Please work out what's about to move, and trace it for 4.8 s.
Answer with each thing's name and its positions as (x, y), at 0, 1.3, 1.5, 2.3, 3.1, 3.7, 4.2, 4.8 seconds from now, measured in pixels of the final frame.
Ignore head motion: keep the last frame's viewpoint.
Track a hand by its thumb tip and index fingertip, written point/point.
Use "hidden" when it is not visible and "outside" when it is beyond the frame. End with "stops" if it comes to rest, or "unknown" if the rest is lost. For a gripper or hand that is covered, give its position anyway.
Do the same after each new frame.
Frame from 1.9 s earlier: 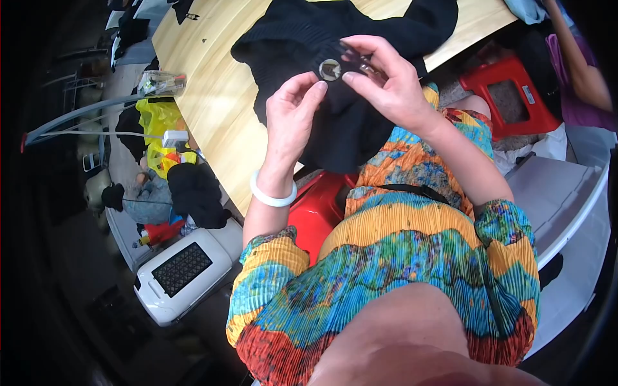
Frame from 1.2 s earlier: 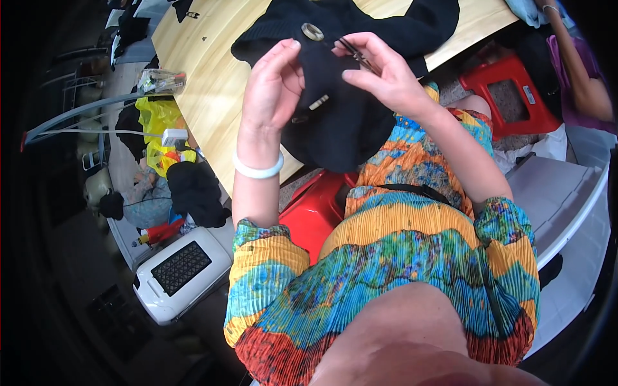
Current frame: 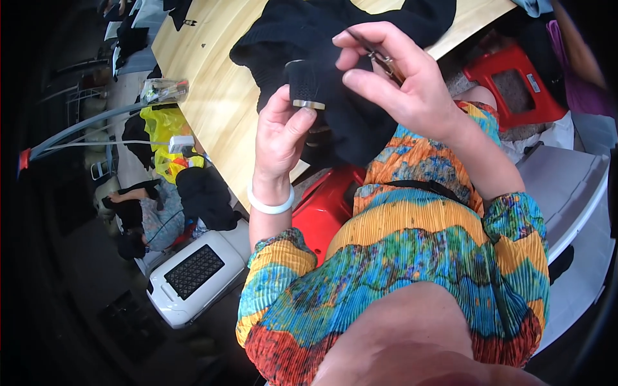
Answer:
metal thread snips: (379, 56) (357, 103) (357, 102) (377, 72) (369, 62) (363, 72) (376, 66) (373, 83)
left hand: (309, 109)/(310, 85) (312, 114)/(312, 96) (315, 113)/(315, 93) (317, 114)/(320, 93) (311, 80)/(330, 76) (302, 74)/(308, 70) (316, 79)/(324, 72) (324, 88)/(329, 78)
right hand: (351, 79)/(345, 45) (354, 116)/(358, 98) (353, 115)/(359, 98) (352, 89)/(346, 57) (354, 73)/(348, 61) (348, 78)/(344, 65) (362, 76)/(358, 57) (362, 95)/(357, 73)

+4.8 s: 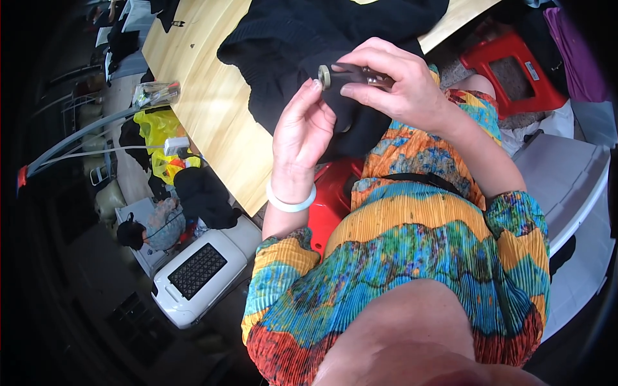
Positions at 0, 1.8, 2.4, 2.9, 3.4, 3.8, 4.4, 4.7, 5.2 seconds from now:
black knit cardigan with buttons: (319, 60) (323, 58) (324, 58) (324, 57) (327, 54) (329, 55) (328, 59) (336, 63) (333, 56)
metal thread snips: (365, 75) (372, 100) (371, 97) (368, 96) (372, 89) (369, 94) (367, 77) (371, 24) outside
left hand: (314, 83)/(320, 71) (318, 105)/(323, 80) (321, 101)/(324, 78) (321, 100)/(325, 79) (312, 96)/(322, 76) (307, 95)/(321, 74) (302, 59)/(328, 52) (308, 79)/(323, 72) (310, 85)/(316, 54)
right hand: (354, 88)/(347, 65) (374, 115)/(375, 96) (370, 109)/(373, 95) (367, 108)/(370, 95) (368, 100)/(374, 83) (368, 101)/(373, 88) (352, 91)/(350, 43) (344, 44)/(349, 9) (351, 3)/outside

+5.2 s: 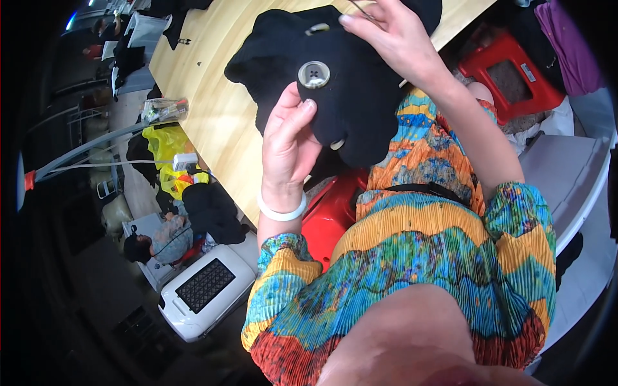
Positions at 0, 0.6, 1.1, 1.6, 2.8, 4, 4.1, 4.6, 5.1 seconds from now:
metal thread snips: (365, 13) (359, 82) (366, 78) (377, 97) (389, 86) (378, 119) (377, 127) (366, 122) (360, 119)
left hand: (310, 103)/(314, 74) (313, 86)/(321, 83) (315, 98)/(331, 79) (313, 107)/(330, 77) (288, 121)/(292, 89) (296, 103)/(297, 79) (297, 103)/(297, 81) (296, 103)/(298, 88) (298, 108)/(295, 87)
right hand: (344, 23)/(337, 4) (346, 98)/(336, 58) (356, 78)/(346, 57) (361, 106)/(353, 71) (374, 106)/(376, 71) (384, 135)/(380, 111) (381, 141)/(375, 120) (376, 135)/(367, 124) (370, 131)/(367, 124)

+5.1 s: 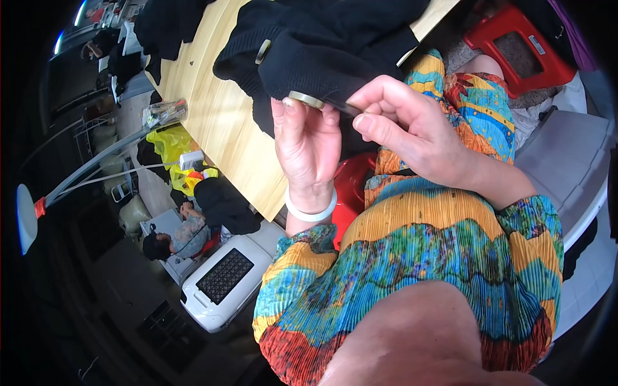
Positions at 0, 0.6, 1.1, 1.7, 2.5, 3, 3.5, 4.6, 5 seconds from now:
black knit cardigan with buttons: (317, 58) (317, 57) (321, 63) (327, 69) (319, 66) stops
metal thread snips: (350, 110) (346, 104) (386, 48) outside outside (368, 55) (360, 79) (373, 52) (357, 78)
left hand: (284, 104)/(278, 81) (285, 101)/(283, 84) (280, 97)/(280, 90) (278, 53)/(285, 49) (309, 78)/(312, 60) (306, 81)/(312, 66) (310, 95)/(314, 78) (306, 95)/(315, 80) (304, 94)/(317, 81)
right hand: (360, 123)/(359, 114) (352, 115)/(352, 105) (373, 67)/(367, 55) (397, 18)/outside (334, 0)/outside (364, 72)/(367, 48) (364, 91)/(364, 72) (357, 64)/(356, 47) (354, 92)/(354, 72)

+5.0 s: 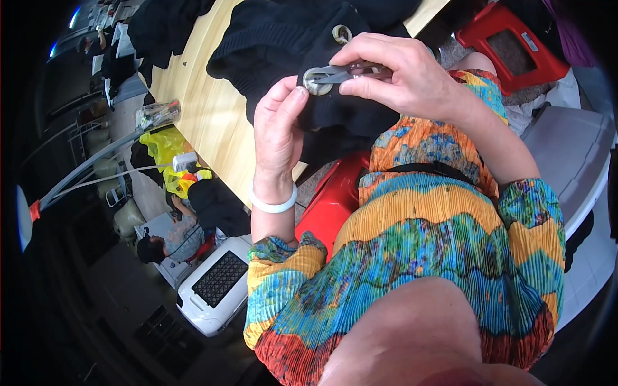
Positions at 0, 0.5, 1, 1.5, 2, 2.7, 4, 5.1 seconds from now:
metal thread snips: (351, 72) (358, 66) (350, 73) (351, 76) (370, 59) (370, 64) (374, 61) outside
left hand: (298, 90)/(311, 77) (292, 87)/(308, 76) (290, 91)/(305, 78) (291, 91)/(306, 78) (296, 94)/(303, 83) (275, 95)/(296, 72) (286, 98)/(300, 88) (316, 95)/(304, 64)
right hand: (348, 87)/(348, 67) (351, 82)/(352, 67) (350, 83)/(351, 69) (351, 90)/(351, 73) (360, 74)/(361, 50) (352, 86)/(351, 53) (351, 71)/(344, 60) (330, 4)/outside

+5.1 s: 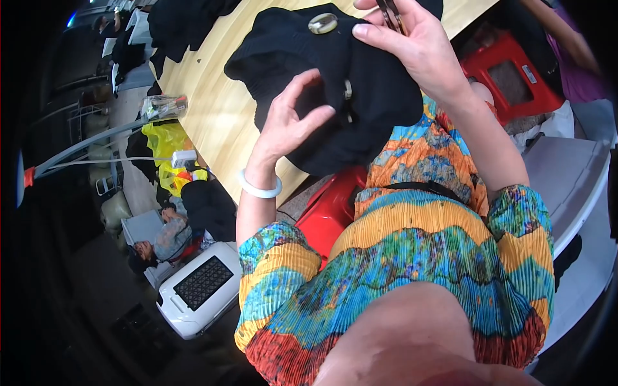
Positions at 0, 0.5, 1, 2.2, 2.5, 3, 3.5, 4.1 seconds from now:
black knit cardigan with buttons: (336, 77) (318, 65) (320, 84) (327, 85) (327, 85) (328, 82) (334, 80) (335, 80)
metal thread snips: (389, 14) (372, 17) (356, 20) (350, 64) (359, 54) (360, 63) (369, 66) (356, 66)
left hand: (329, 107)/(321, 77) (312, 100)/(306, 74) (318, 108)/(311, 77) (297, 95)/(313, 78) (324, 107)/(316, 78) (319, 96)/(320, 81) (329, 98)/(317, 69) (325, 102)/(320, 87)
right hand: (358, 26)/(357, 7) outside (336, 29)/(331, 15) (332, 79)/(336, 68) (342, 64)/(340, 63) (344, 75)/(342, 71) (353, 76)/(354, 71) (345, 77)/(346, 75)

